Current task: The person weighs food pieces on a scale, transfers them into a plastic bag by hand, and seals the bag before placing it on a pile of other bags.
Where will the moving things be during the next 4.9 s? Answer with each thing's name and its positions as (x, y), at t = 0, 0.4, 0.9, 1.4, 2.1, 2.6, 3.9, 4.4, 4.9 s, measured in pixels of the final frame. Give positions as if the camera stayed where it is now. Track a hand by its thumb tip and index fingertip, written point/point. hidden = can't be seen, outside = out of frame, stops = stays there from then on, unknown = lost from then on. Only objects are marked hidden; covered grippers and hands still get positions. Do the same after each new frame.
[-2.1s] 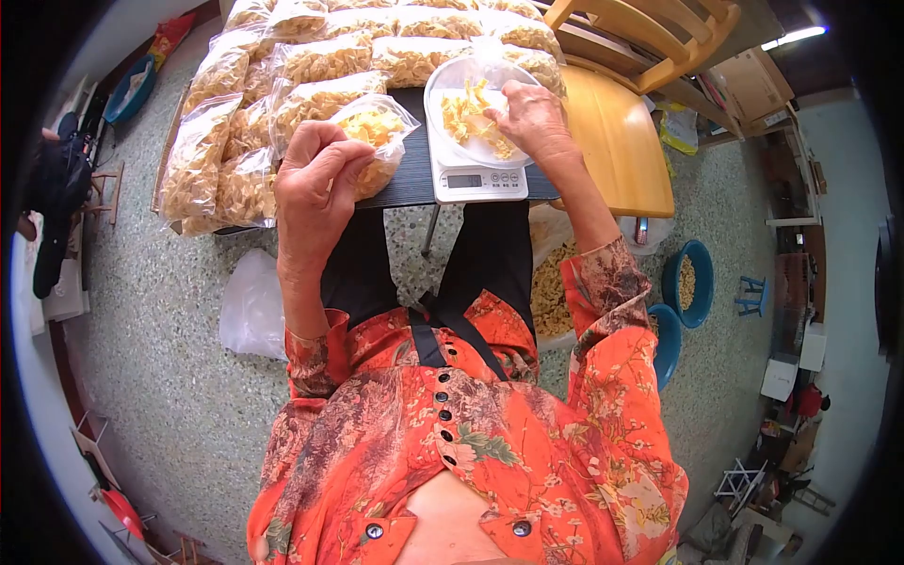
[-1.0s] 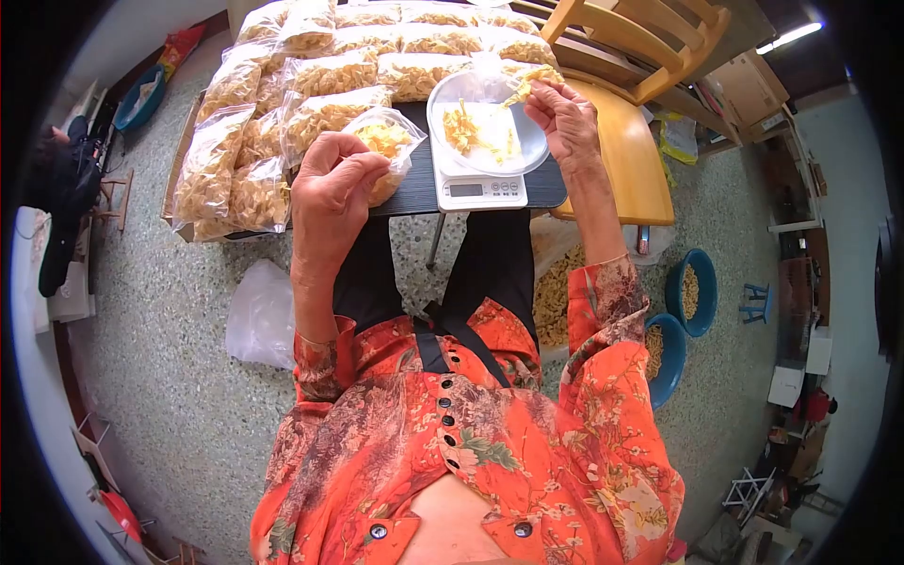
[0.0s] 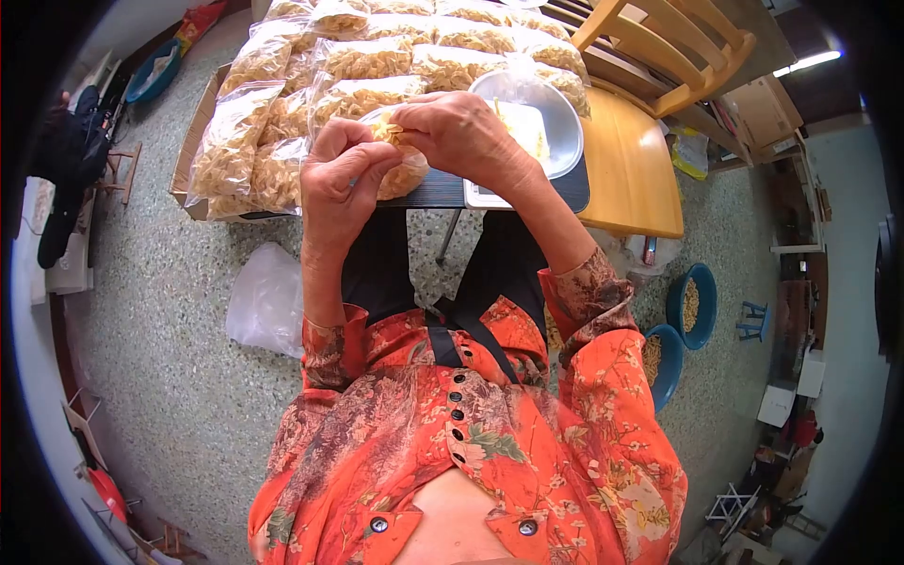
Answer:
handful of yellow food pieces: (497, 128) (497, 128) (497, 128) (488, 127) (540, 98) (391, 127) hidden hidden hidden
handful of yellow food pieces: (540, 147) (540, 147) (540, 147) (540, 147) (540, 147) (540, 147) (540, 147) (522, 140) (540, 124)
right hand: (405, 134)/(404, 129) (395, 134)/(398, 125) (501, 95)/(498, 88) (476, 124)/(498, 111) (531, 91)/(531, 94) (413, 113)/(413, 102) (539, 138)/(533, 135) (504, 135)/(523, 122) (504, 144)/(510, 136)

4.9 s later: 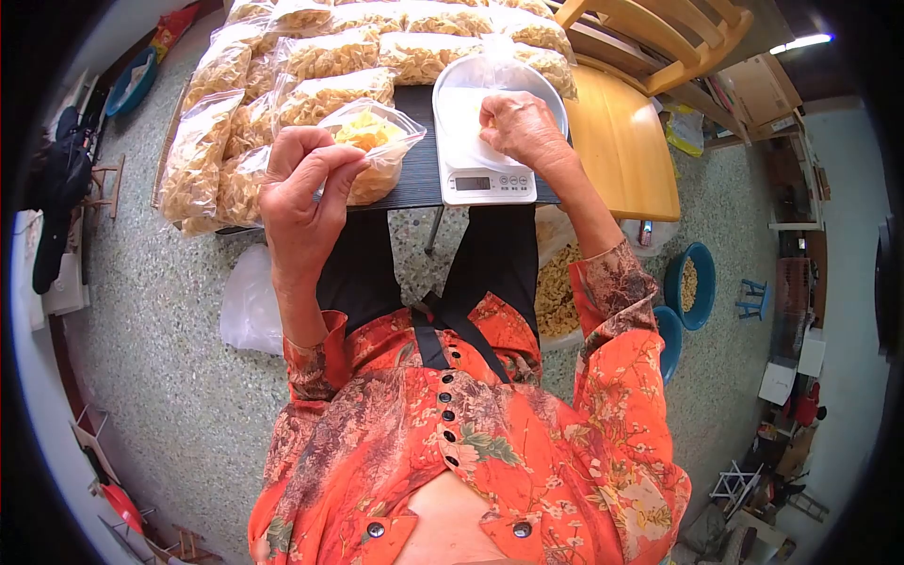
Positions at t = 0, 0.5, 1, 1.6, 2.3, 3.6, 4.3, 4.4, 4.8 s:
clear zip bag of yellow food pieces: (370, 153) (370, 152) (363, 181) (365, 175) (361, 157) (355, 159) (379, 151) stops
handful of yellow food pieces: (507, 120) (532, 90) (455, 106) (346, 143) hidden hidden hidden hidden hidden
left hand: (360, 162)/(354, 153) (363, 164)/(358, 153) (358, 166)/(355, 155) (356, 170)/(351, 160) (346, 169)/(340, 160) (336, 151)/(331, 143) (350, 106)/(341, 96) (353, 118)/(343, 99) (362, 149)/(364, 138)
right hand: (486, 132)/(492, 124) (529, 67)/(528, 65) (350, 141)/(349, 134) (358, 139)/(345, 122) (493, 115)/(476, 109) (377, 133)/(380, 116) (406, 95)/(420, 95) (407, 100)/(421, 99) (394, 160)/(387, 130)

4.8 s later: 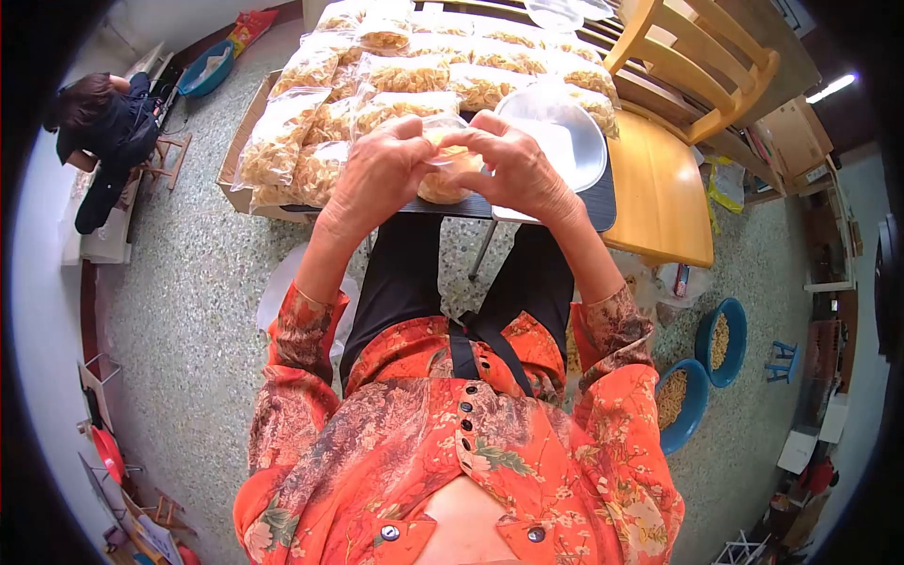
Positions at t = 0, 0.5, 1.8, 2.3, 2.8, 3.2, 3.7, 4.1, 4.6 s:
clear zip bag of yellow food pieces: (448, 164) (441, 169) (436, 242) (448, 223) (435, 218) (432, 162) (419, 121) (405, 101) (335, 28)
left hand: (428, 159)/(431, 149) (427, 161)/(428, 153) (441, 200)/(445, 197) (456, 266)/(448, 181) (455, 235)/(451, 198) (415, 244)/(404, 158) (409, 161)/(402, 135) (401, 131)/(356, 88) (317, 44)/(294, 29)
right hand: (455, 172)/(452, 144) (444, 181)/(450, 161) (432, 235)/(447, 175) (456, 209)/(459, 202) (433, 185)/(445, 162) (427, 97)/(435, 99) (430, 56)/(428, 71) (410, 34)/(415, 44) outside

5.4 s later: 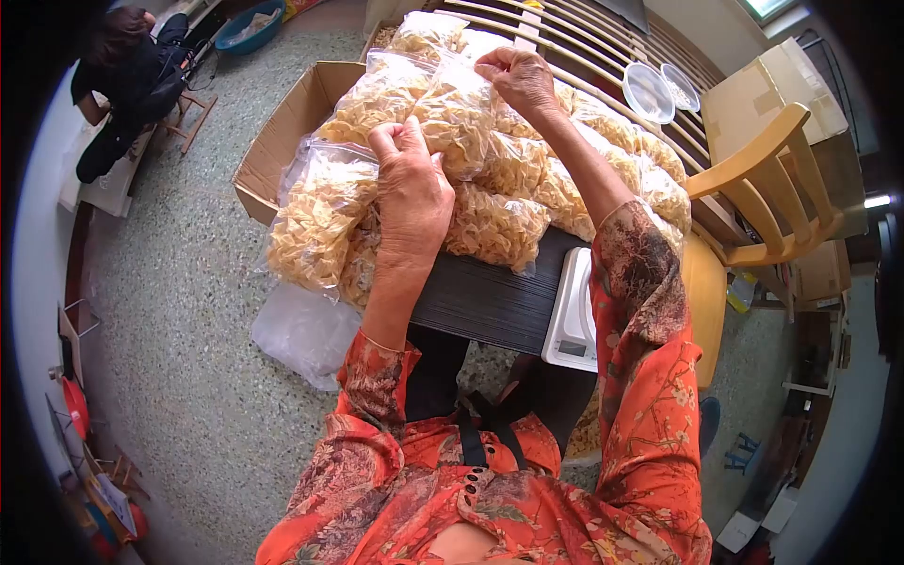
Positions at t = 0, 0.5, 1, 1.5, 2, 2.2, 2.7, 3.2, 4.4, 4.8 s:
clear zip bag of yellow food pieces: (455, 119) (451, 120) (437, 122) (459, 124) (462, 115) (459, 114) (450, 115) (470, 130) hidden hidden
left hand: (437, 157)/(415, 119) (428, 153)/(421, 115) (378, 69)/(363, 51) (442, 50)/(448, 21) (464, 116)/(460, 82) (466, 117)/(455, 80) (463, 120)/(453, 91) (471, 120)/(484, 84) (439, 336)/(465, 331) (435, 332)/(462, 331)
right hand: (473, 68)/(477, 64) (467, 71)/(475, 67) (515, 29)/(514, 31) (591, 292)/(588, 287) (561, 421)/(561, 415) (559, 413)/(559, 407) (555, 416)/(555, 410) (568, 416)/(568, 410) (519, 408)/(544, 395) (525, 411)/(546, 398)

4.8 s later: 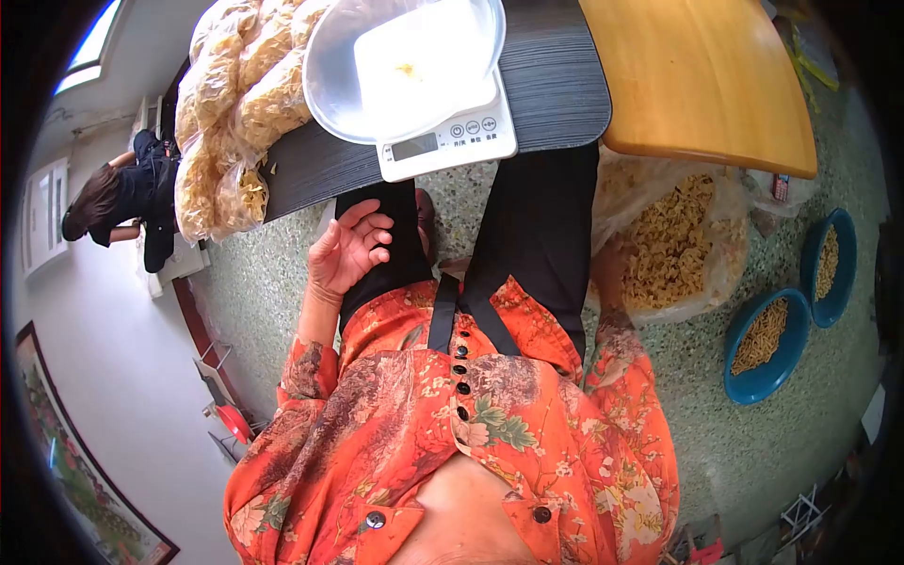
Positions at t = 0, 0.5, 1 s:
right hand: (589, 256)/(611, 232) (596, 252)/(611, 230) (640, 243)/(655, 228)

